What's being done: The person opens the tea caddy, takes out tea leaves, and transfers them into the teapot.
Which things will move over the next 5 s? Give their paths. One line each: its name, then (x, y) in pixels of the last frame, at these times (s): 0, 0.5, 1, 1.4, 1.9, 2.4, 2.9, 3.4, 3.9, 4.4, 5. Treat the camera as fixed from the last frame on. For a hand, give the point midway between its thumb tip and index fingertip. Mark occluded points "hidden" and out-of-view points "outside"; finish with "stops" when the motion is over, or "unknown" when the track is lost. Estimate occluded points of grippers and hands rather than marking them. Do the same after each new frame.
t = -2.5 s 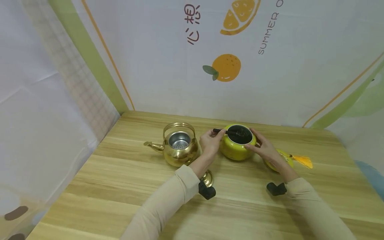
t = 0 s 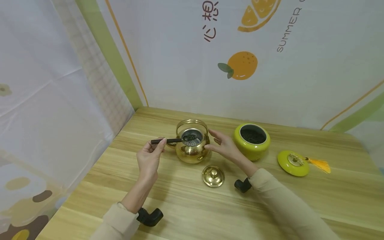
black tea scoop: (173, 141) (175, 139) (177, 140) (179, 139) (181, 137) (183, 137) (180, 136) (174, 137) (192, 138) (225, 134) (240, 132)
left hand: (162, 141) (164, 138) (168, 138) (171, 136) (174, 134) (177, 134) (172, 133) (162, 134) (178, 135) (211, 131) (229, 128)
right hand: (204, 138) (199, 139) (199, 139) (200, 139) (200, 139) (200, 139) (200, 139) (202, 139) (223, 141) (266, 135) (260, 138)

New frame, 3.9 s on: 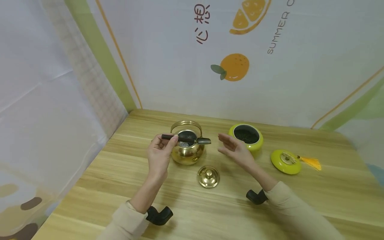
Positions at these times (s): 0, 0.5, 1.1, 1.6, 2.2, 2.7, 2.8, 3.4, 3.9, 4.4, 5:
black tea scoop: (187, 139) (218, 135) (233, 132) (235, 131) (236, 130) (238, 130) (239, 130) (243, 133) stops
left hand: (172, 137) (205, 132) (222, 128) (226, 127) (229, 125) (234, 126) (235, 127) (239, 130) (242, 131) stops
right hand: (217, 141) (258, 135) (253, 137) stops

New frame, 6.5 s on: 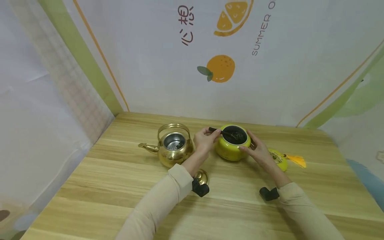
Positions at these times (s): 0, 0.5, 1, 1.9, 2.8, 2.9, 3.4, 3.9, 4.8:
black tea scoop: (224, 133) (223, 133) (227, 134) (190, 140) (156, 146) (156, 146) (155, 146) (155, 144) (159, 145)
left hand: (216, 130) (214, 131) (214, 133) (175, 140) (142, 147) (141, 146) (140, 146) (141, 145) (147, 143)
right hand: (241, 138) (242, 138) (246, 139) (219, 139) (189, 141) (188, 141) (183, 141) (182, 142) unknown

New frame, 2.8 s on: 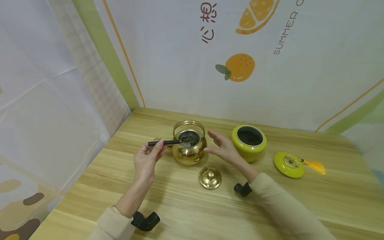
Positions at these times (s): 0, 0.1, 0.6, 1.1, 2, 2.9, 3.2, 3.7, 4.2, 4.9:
black tea scoop: (172, 142) (171, 142) (170, 141) (171, 140) (174, 141) (178, 139) (176, 139) (163, 142) (147, 158) (144, 161)
left hand: (158, 142) (157, 141) (156, 141) (157, 140) (163, 138) (168, 136) (167, 135) (152, 139) (136, 154) (130, 160)
right hand: (204, 139) (202, 139) (197, 138) (196, 140) unknown

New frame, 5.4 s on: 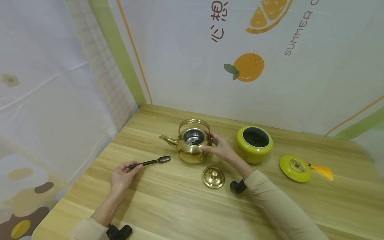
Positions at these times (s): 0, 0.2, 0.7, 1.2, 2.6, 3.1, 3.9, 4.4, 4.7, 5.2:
gold teapot lid: (214, 177) (214, 177) (214, 177) (214, 177) (214, 177) (215, 177) (191, 144) (193, 136) stops
left hand: (135, 164) (136, 167) (138, 172) (141, 173) (214, 173) (214, 175) (185, 141) (188, 131) (190, 130) (191, 130)

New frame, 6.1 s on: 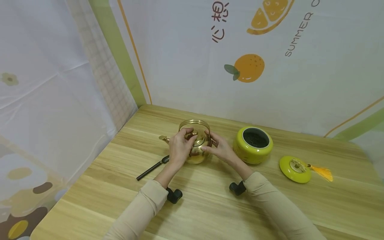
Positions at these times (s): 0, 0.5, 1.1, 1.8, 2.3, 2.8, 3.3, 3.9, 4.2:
left hand: (193, 133) (192, 133) (192, 134) (188, 134) (202, 137) (220, 143) (232, 142) (236, 140) (238, 139)
right hand: (201, 139) (201, 139) (202, 139) (209, 142) (219, 145) (238, 148) (269, 148) (290, 153) (298, 155)

